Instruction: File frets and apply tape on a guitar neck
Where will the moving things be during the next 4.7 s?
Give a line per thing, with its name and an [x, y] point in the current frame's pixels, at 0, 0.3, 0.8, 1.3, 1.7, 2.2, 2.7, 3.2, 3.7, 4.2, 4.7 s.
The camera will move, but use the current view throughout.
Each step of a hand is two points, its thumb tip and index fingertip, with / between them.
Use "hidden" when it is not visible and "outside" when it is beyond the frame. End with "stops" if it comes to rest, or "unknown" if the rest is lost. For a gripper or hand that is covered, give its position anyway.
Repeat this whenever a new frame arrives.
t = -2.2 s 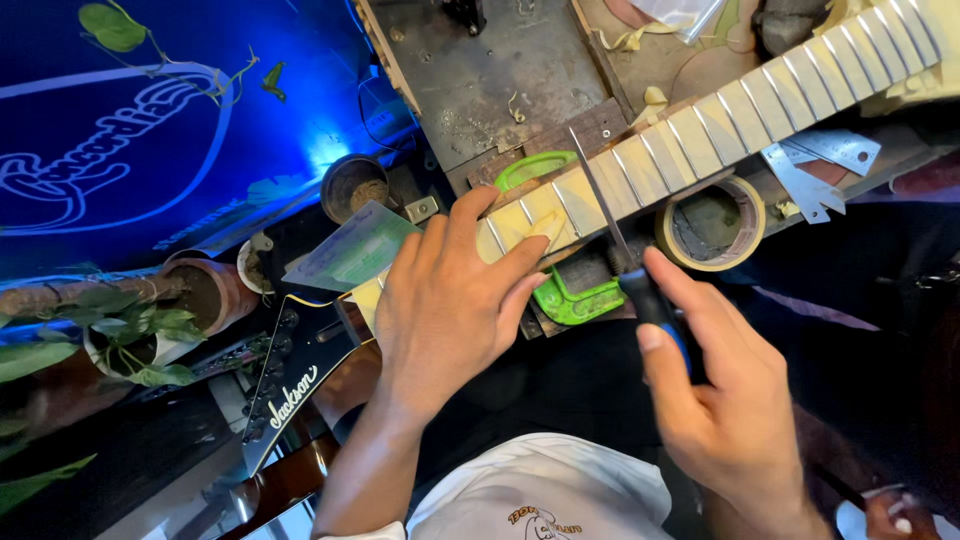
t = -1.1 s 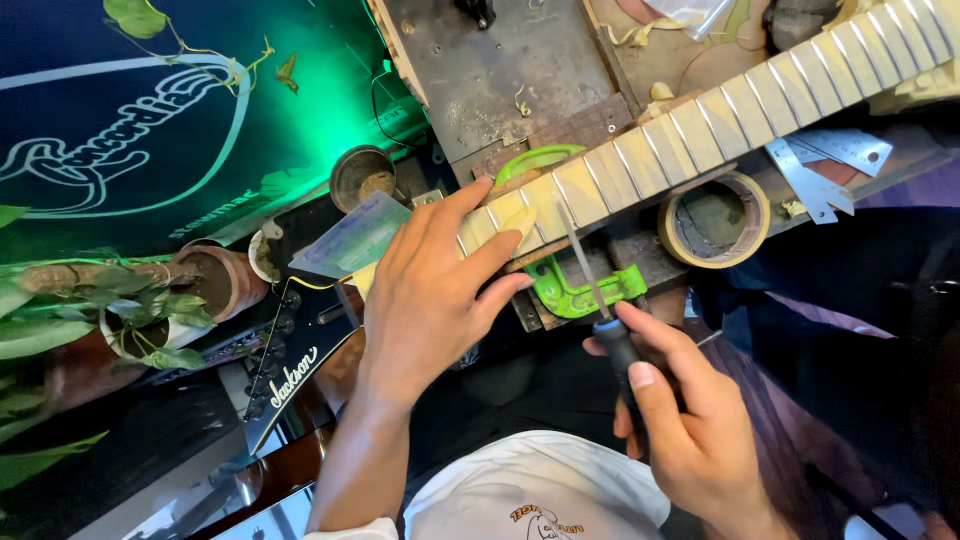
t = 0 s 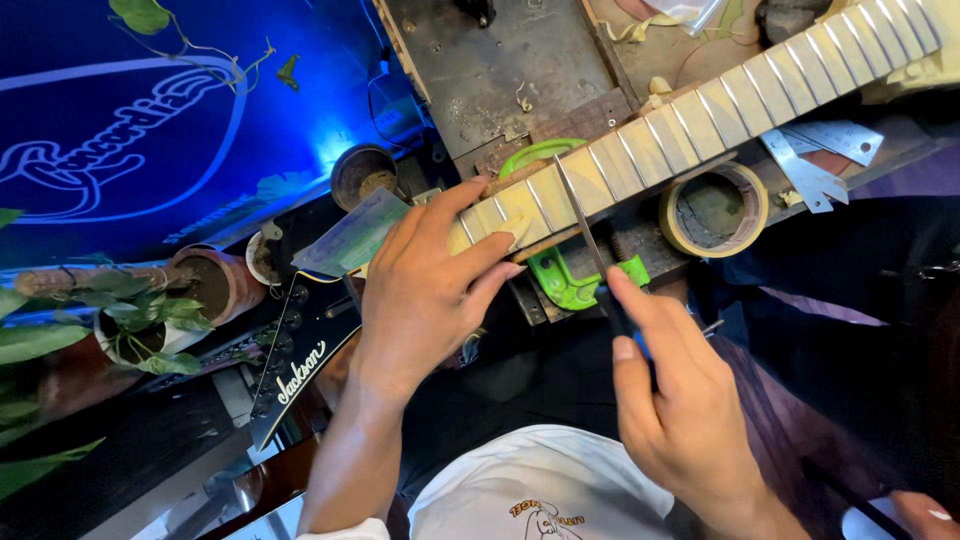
fret file with black and blue handle: [603, 279] [588, 311] [583, 300] [585, 301] [559, 242] [565, 333] [548, 314] [521, 252] [520, 267] [549, 320] [561, 335]
small folded piece of masking tape: [514, 228] [527, 234] [518, 219] [518, 222] [490, 210] [476, 239] [494, 251] [493, 246] [487, 244] [489, 244] [496, 253]
left hand: [516, 262]/[505, 245] [511, 260]/[514, 244] [511, 263]/[510, 235] [514, 261]/[513, 236] [517, 265]/[489, 232] [481, 277]/[471, 256] [462, 275]/[484, 266] [465, 276]/[480, 260] [464, 275]/[475, 262] [464, 275]/[481, 257] [460, 276]/[490, 263]
right hand: [629, 342]/[617, 275] [605, 388]/[604, 321] [590, 379]/[590, 301] [605, 401]/[591, 316] [567, 331]/[561, 242] [587, 406]/[584, 339] [557, 402]/[551, 321] [525, 337]/[523, 253] [548, 356]/[519, 277] [566, 407]/[550, 335] [583, 424]/[566, 350]

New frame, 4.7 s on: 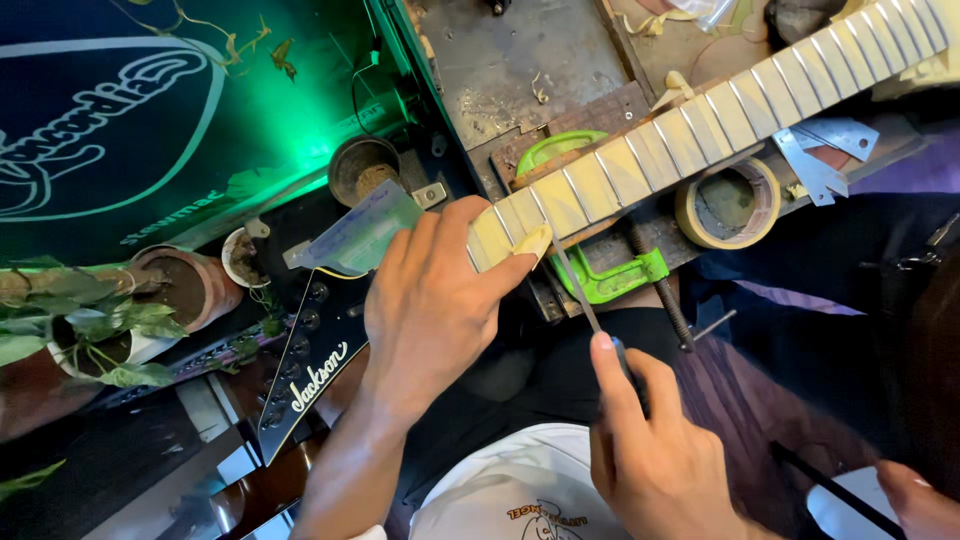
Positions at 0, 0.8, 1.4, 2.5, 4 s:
fret file with black and blue handle: [595, 327] [595, 324] [602, 318] [624, 273] [661, 309]
small folded piece of masking tape: [534, 243] [534, 249] [523, 252] [519, 239] [510, 229]
left hand: [494, 268]/[528, 254] [501, 269]/[526, 259] [506, 264]/[516, 267] [515, 255]/[512, 251] [513, 252]/[500, 252]
right hand: [620, 416]/[606, 342] [615, 412]/[608, 341] [620, 395]/[624, 330] [633, 338]/[644, 278] [678, 376]/[684, 316]

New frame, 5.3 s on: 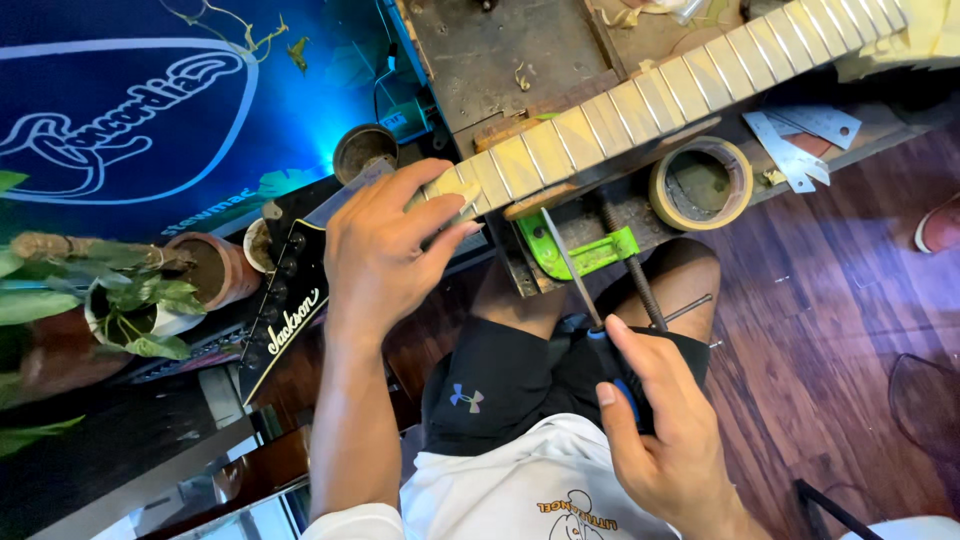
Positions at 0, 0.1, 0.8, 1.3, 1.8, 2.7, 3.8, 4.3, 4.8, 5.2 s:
fret file with black and blue handle: [594, 320] [581, 307] [550, 286] [547, 269] [554, 283] [553, 281] [531, 245] [519, 213] [519, 205] [524, 222]
small folded piece of masking tape: [466, 192] [466, 193] [484, 204] [488, 195] [476, 196] [488, 197] [493, 202] [492, 203] [490, 197] [485, 182]
left hand: [470, 219]/[459, 208] [473, 221]/[460, 211] [465, 213]/[480, 212] [470, 200]/[481, 203] [445, 198]/[468, 208] [470, 204]/[484, 202] [461, 232]/[486, 209] [468, 242]/[484, 207] [469, 228]/[484, 202] [465, 183]/[487, 201]
right hand: [611, 388]/[614, 325] [598, 378]/[602, 315] [559, 361]/[560, 296] [559, 334]/[557, 273] [576, 345]/[564, 286] [576, 342]/[564, 285] [560, 307]/[531, 249] [545, 277]/[516, 215] [542, 278]/[519, 205] [539, 286]/[525, 224]

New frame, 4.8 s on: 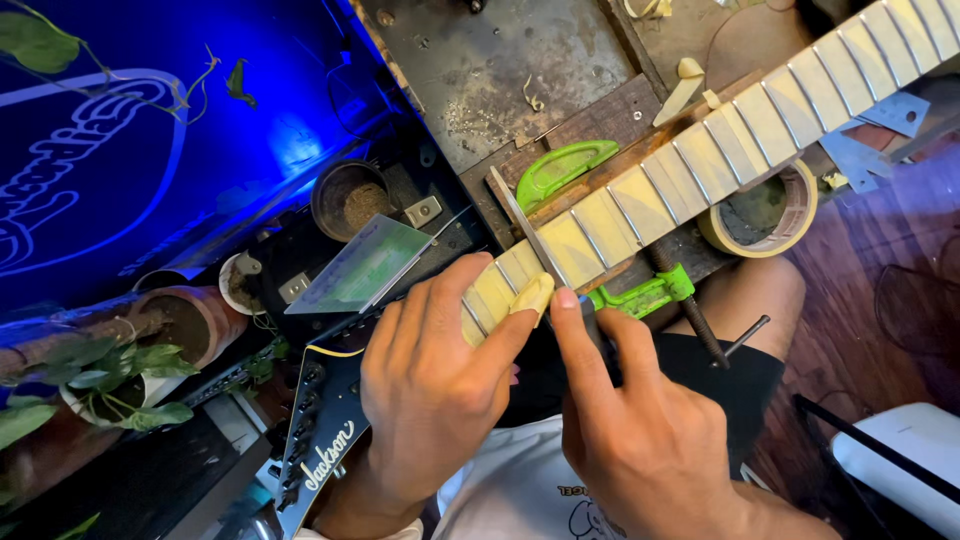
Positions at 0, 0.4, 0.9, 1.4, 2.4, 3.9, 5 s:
fret file with black and blue handle: [562, 287] [571, 304] [607, 358] [615, 374] [626, 392] [638, 393] [579, 297]
left hand: [513, 331]/[532, 311] [515, 309]/[538, 313] [495, 305]/[534, 315] [495, 330]/[548, 303] [526, 306]/[545, 311] [503, 333]/[543, 316] [514, 316]/[541, 307]
right hand: [602, 369]/[567, 293] [601, 379]/[576, 314] [636, 422]/[616, 368] [641, 450]/[631, 385] [663, 440]/[639, 399] [674, 446]/[655, 401] [621, 363]/[597, 305]

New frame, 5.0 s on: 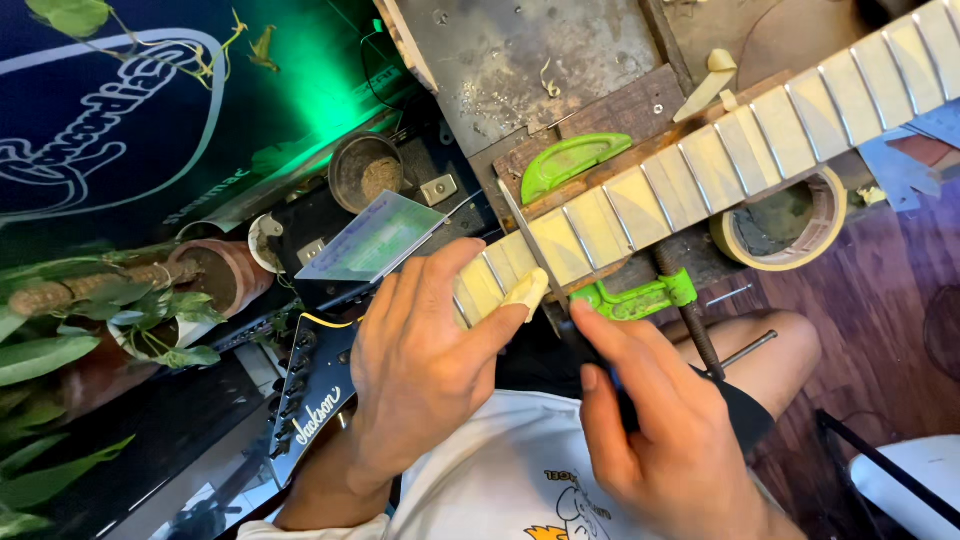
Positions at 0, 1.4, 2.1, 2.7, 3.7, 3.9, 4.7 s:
fret file with black and blue handle: [562, 300] [661, 348] [641, 392] [596, 397] [599, 381] [580, 342] [587, 362]
small folded piece of masking tape: [526, 291] [515, 303] [542, 268] [487, 309] [527, 293] stops
left hand: [498, 311]/[525, 305] [499, 306]/[505, 318] [501, 316]/[533, 295] [502, 319]/[482, 331] [489, 319]/[522, 305] stops
right hand: [596, 369]/[579, 310] [686, 407]/[690, 349] [662, 447]/[666, 393] [615, 457]/[619, 408] [608, 446]/[611, 390] [595, 411]/[590, 348] [601, 432]/[601, 366]

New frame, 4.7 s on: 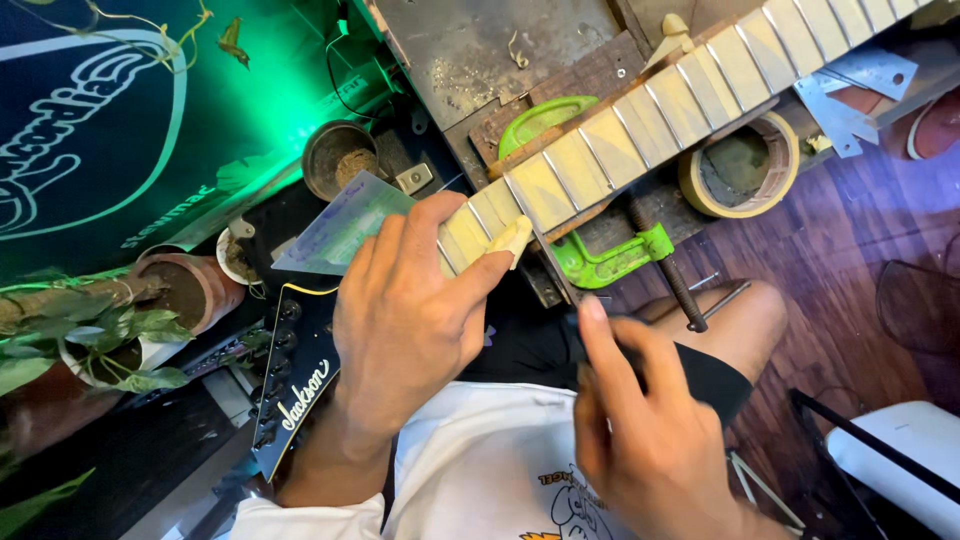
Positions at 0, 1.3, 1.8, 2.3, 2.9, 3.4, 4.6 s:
fret file with black and blue handle: [578, 307] [548, 260] [539, 237] [563, 276] [593, 326] [561, 282] [548, 243]
right hand: [597, 378]/[592, 306] [584, 331]/[554, 268] [582, 319]/[544, 246] [587, 344]/[573, 283] [608, 389]/[607, 325] [584, 348]/[570, 289] [566, 309]/[562, 244]

